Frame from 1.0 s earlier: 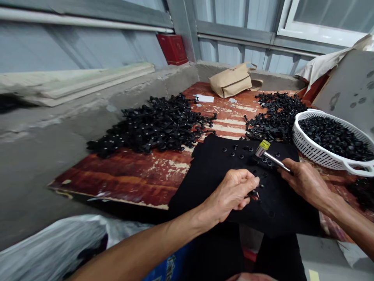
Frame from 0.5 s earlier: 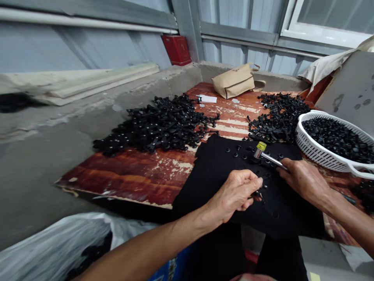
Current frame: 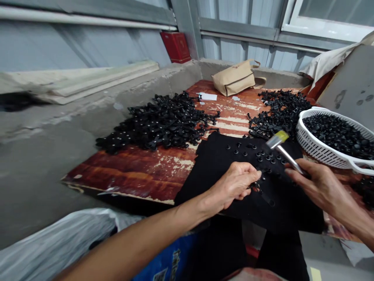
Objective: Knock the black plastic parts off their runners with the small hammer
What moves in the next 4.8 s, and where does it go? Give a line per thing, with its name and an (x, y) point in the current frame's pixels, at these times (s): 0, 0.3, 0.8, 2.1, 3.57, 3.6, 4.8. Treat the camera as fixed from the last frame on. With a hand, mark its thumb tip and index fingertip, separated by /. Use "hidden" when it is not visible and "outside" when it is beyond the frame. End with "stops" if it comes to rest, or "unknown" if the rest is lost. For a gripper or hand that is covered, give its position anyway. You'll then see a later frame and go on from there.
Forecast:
small hammer with yellow tip: (291, 160) (325, 198) (318, 204) (308, 184) (296, 177) (298, 179) (315, 190)
black plastic runner: (258, 188) (259, 183) stops
left hand: (264, 172)/(256, 181) (263, 170)/(260, 175) stops
right hand: (289, 173)/(292, 180) (316, 210)/(307, 204) (312, 213)/(303, 210) (314, 212)/(309, 183) (311, 204)/(304, 177) (311, 204)/(305, 178) (317, 213)/(316, 188)

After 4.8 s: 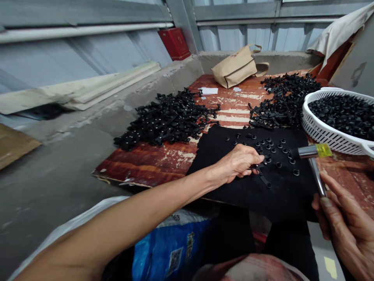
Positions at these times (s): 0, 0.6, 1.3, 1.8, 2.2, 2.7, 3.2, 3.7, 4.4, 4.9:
small hammer with yellow tip: (318, 178) (317, 178) (294, 163) (298, 153) (305, 157) (311, 160) (325, 175) stops
black plastic runner: (259, 170) (259, 171) (265, 175) (266, 176) (266, 177) (266, 175) (267, 179) (258, 171) (265, 174) (266, 174)
left hand: (263, 159)/(258, 164) (263, 159)/(259, 166) (264, 164)/(261, 171) (265, 166)/(263, 172) (265, 164)/(263, 173) (263, 166)/(260, 174) (267, 173)/(268, 170) (261, 162)/(257, 168) (271, 169)/(264, 173) (272, 166)/(268, 172)
right hand: (319, 203)/(319, 176) (318, 204)/(318, 176) (309, 188)/(298, 158) (313, 186)/(301, 157) unknown

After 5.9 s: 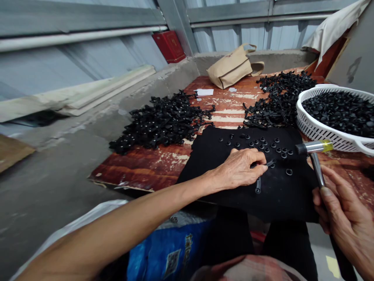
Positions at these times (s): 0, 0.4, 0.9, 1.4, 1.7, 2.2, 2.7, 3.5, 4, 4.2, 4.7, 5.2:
small hammer with yellow tip: (319, 173) (310, 172) (301, 171) (292, 166) (297, 169) (290, 164) (325, 182) (325, 183) (331, 183) (337, 182) (337, 182) (321, 182)
black plastic runner: (260, 174) (261, 176) (260, 178) (262, 176) (267, 175) (269, 172) (280, 170) stops
left hand: (265, 167)/(263, 172) (265, 167)/(260, 175) (264, 168)/(259, 175) (265, 168)/(260, 175) (265, 170)/(263, 165) (265, 174)/(264, 173) (279, 172)/(278, 176) stops
right hand: (320, 189)/(318, 168) (315, 192)/(309, 168) (317, 202)/(307, 173) (313, 196)/(300, 168) (312, 193)/(300, 167) (295, 176)/(292, 181) (314, 191)/(308, 183) (316, 192)/(310, 184) (322, 191)/(314, 184) (327, 191)/(318, 184) (326, 191)/(318, 182) (332, 208)/(325, 176)

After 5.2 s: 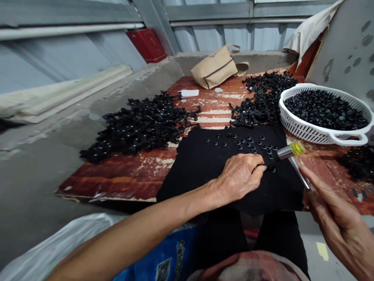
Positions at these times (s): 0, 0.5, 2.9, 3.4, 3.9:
small hammer with yellow tip: (300, 173) (302, 170) hidden hidden (312, 171)
black plastic runner: hidden hidden hidden (249, 117) (251, 144)
left hand: (262, 167)/(263, 171) (262, 167)/(262, 173) (192, 98)/(191, 89) (239, 122)/(245, 123) (257, 154)/(254, 145)
right hand: (311, 196)/(303, 168) (320, 206)/(311, 176) unknown

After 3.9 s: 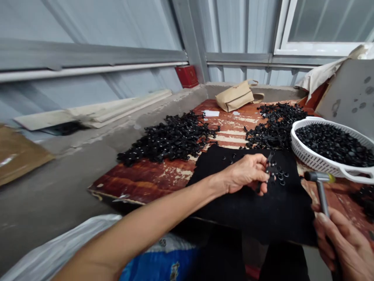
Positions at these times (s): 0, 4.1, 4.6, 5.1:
black plastic runner: (267, 169) (217, 159) stops
left hand: (272, 179)/(270, 170) (217, 158)/(214, 155) (218, 157)/(214, 157) (219, 158)/(215, 159)

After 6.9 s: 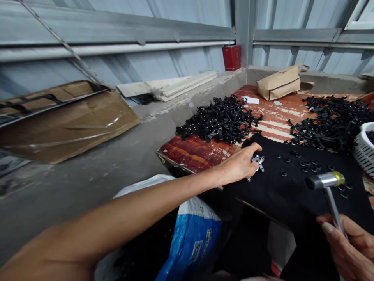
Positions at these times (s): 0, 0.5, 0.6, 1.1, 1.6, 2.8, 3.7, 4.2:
black plastic runner: (257, 163) (257, 165) (257, 166) (261, 163) (274, 167) (274, 177) stops
left hand: (256, 165)/(261, 152) (257, 163)/(252, 160) (257, 164)/(250, 161) (258, 163)/(257, 164) (271, 165)/(272, 172) (273, 168)/(273, 175) stops

